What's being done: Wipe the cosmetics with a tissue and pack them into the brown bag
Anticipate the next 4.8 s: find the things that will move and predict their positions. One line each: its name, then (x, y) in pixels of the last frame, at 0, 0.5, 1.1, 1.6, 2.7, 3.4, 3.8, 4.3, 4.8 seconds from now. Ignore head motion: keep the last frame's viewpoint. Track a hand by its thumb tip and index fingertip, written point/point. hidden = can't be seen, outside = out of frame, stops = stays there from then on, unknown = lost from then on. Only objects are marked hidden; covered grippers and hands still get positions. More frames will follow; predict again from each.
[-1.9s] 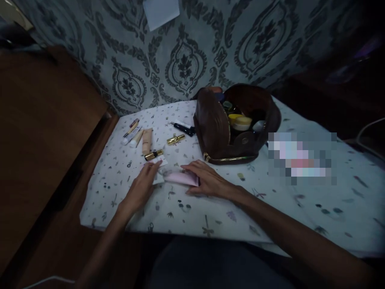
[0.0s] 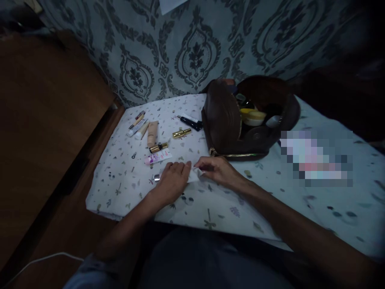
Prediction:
pink cosmetic tube: (188, 174) (188, 173) (180, 183) (188, 183) (180, 181) (202, 171) (193, 171) (193, 175) (186, 177)
white tissue: (194, 174) (193, 176) (162, 190) (177, 185) hidden (192, 175) (198, 177) (193, 165) (179, 177)
left hand: (186, 177)/(190, 163) (188, 175)/(186, 171) (152, 193)/(166, 175) (169, 191)/(177, 176) unknown
right hand: (198, 172)/(196, 172) (197, 172)/(196, 173) (194, 188)/(191, 179) (195, 193)/(184, 167) (190, 189)/(186, 180) (189, 187)/(191, 183) (195, 180)/(187, 167) (198, 178)/(197, 173) (195, 182)/(197, 177)

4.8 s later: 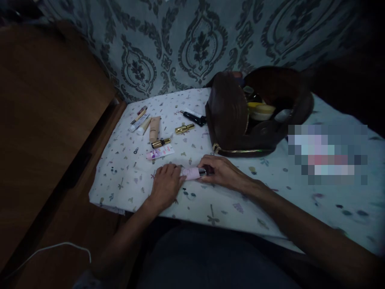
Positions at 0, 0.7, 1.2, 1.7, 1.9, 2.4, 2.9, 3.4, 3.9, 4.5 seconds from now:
pink cosmetic tube: (189, 173) (182, 175) (191, 172) (180, 176) (180, 174) (189, 171) (182, 173) (183, 170) (192, 166) (186, 165)
white tissue: (181, 173) (158, 184) (200, 170) (158, 180) (155, 178) (186, 167) (166, 166) (145, 164) (182, 165) (170, 161)
left hand: (183, 176)/(181, 169) (156, 193)/(159, 177) (199, 173)/(197, 163) (158, 182)/(160, 180) (158, 180)/(157, 182) (183, 176)/(189, 164) (168, 182)/(169, 171) (151, 170)/(155, 159) (178, 174)/(185, 162) (171, 168)/(174, 156)
right hand: (198, 178)/(200, 172) (197, 176)/(197, 171) (200, 175)/(199, 171) (196, 176)/(194, 168) (197, 177)/(192, 166) (195, 176)/(198, 174) (196, 171)/(198, 170) (198, 164)/(195, 161) (198, 169)/(198, 165) (198, 161)/(196, 162)

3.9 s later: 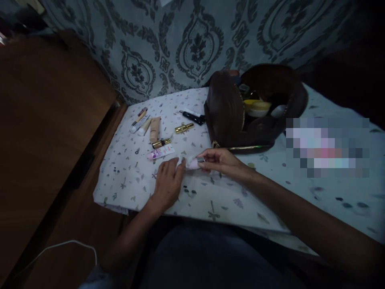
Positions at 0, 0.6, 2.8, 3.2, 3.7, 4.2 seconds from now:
pink cosmetic tube: (191, 164) (185, 163) (188, 146) (189, 144) (214, 153) (211, 161)
white tissue: (181, 163) (169, 159) (174, 142) (181, 155) (187, 167) (179, 159)
left hand: (178, 171)/(184, 160) (170, 166)/(173, 154) (186, 143)/(172, 133) (197, 157)/(183, 141) (189, 171)/(190, 156) (183, 153)/(178, 149)
right hand: (197, 166)/(197, 162) (196, 158)/(195, 159) (193, 167)/(197, 159) (193, 179)/(193, 159) (208, 160)/(200, 157) (204, 168)/(200, 156)

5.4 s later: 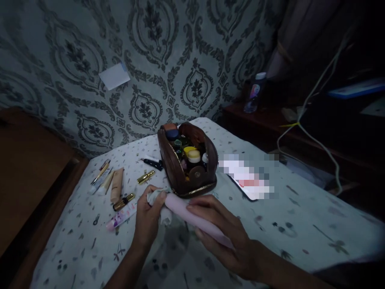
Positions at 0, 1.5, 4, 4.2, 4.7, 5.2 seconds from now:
pink cosmetic tube: (197, 220) (224, 114) (177, 140) stops
white tissue: (159, 203) hidden (111, 187) (111, 192) hidden hidden
black cosmetic tube: (153, 164) (153, 164) (153, 164) (153, 164) (155, 165) (141, 161)
left hand: (164, 190)/(161, 196) (178, 149)/(181, 141) (110, 189)/(114, 181) (107, 192)/(112, 183) (149, 168)/(154, 163) (138, 169)/(139, 164)
right hand: (201, 229)/(187, 209) (224, 109)/(218, 110) unknown

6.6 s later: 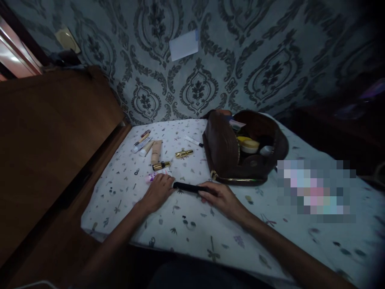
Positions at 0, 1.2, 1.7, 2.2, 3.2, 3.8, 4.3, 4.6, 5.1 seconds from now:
white tissue: hidden hidden (171, 184) (164, 182) (189, 190) (184, 190) (198, 201) (219, 171) hidden
black cosmetic tube: (191, 188) (194, 190) (189, 187) (187, 186) (198, 177) (217, 183) (225, 177) (319, 152) (339, 92)
left hand: (174, 189)/(176, 182) (176, 189)/(179, 185) (172, 188)/(173, 185) (167, 171)/(166, 173) (202, 186)/(201, 183) (195, 191)/(194, 188) (210, 191)/(205, 199) (230, 171)/(225, 178) (237, 129)/(244, 117)
right hand: (197, 191)/(195, 190) (201, 197)/(202, 186) (201, 189)/(199, 181) (198, 195)/(196, 187) (200, 196)/(201, 191) (217, 183)/(210, 177) (218, 189)/(207, 186) (287, 165)/(262, 166) (347, 115)/(336, 125)

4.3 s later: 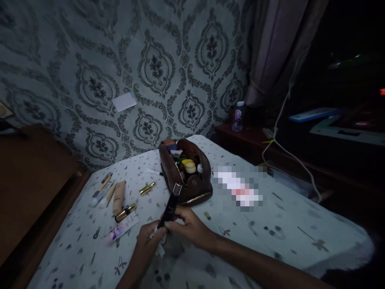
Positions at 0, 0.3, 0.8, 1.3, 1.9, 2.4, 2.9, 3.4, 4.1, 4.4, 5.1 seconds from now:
white tissue: (160, 242) (166, 202) hidden hidden hidden hidden hidden hidden hidden hidden hidden
black cosmetic tube: (170, 207) (207, 172) (206, 131) (192, 130) (174, 144) hidden hidden hidden hidden hidden hidden
wide beige cosmetic tube: (119, 197) (119, 197) (119, 197) (119, 197) (119, 197) (119, 197) (119, 197) (119, 197) (119, 197) (119, 197) (127, 192)
left hand: (166, 226)/(168, 235) (173, 199)/(173, 207) (174, 158)/(176, 148) (174, 160)/(177, 153) (175, 160)/(177, 156) (175, 160)/(176, 156) (165, 157)/(166, 148) (125, 194)/(125, 189) (125, 199)/(125, 197) (122, 200)/(122, 196) (117, 207)/(117, 198)
right hand: (165, 223)/(160, 222) (197, 185)/(190, 187) (215, 142)/(216, 147) (195, 131)/(195, 134) (177, 145)/(181, 146) (175, 149)/(175, 152) (176, 138)/(177, 142) (172, 220)/(173, 229) (153, 238)/(146, 240) (154, 233)/(149, 238) (146, 229)/(151, 235)

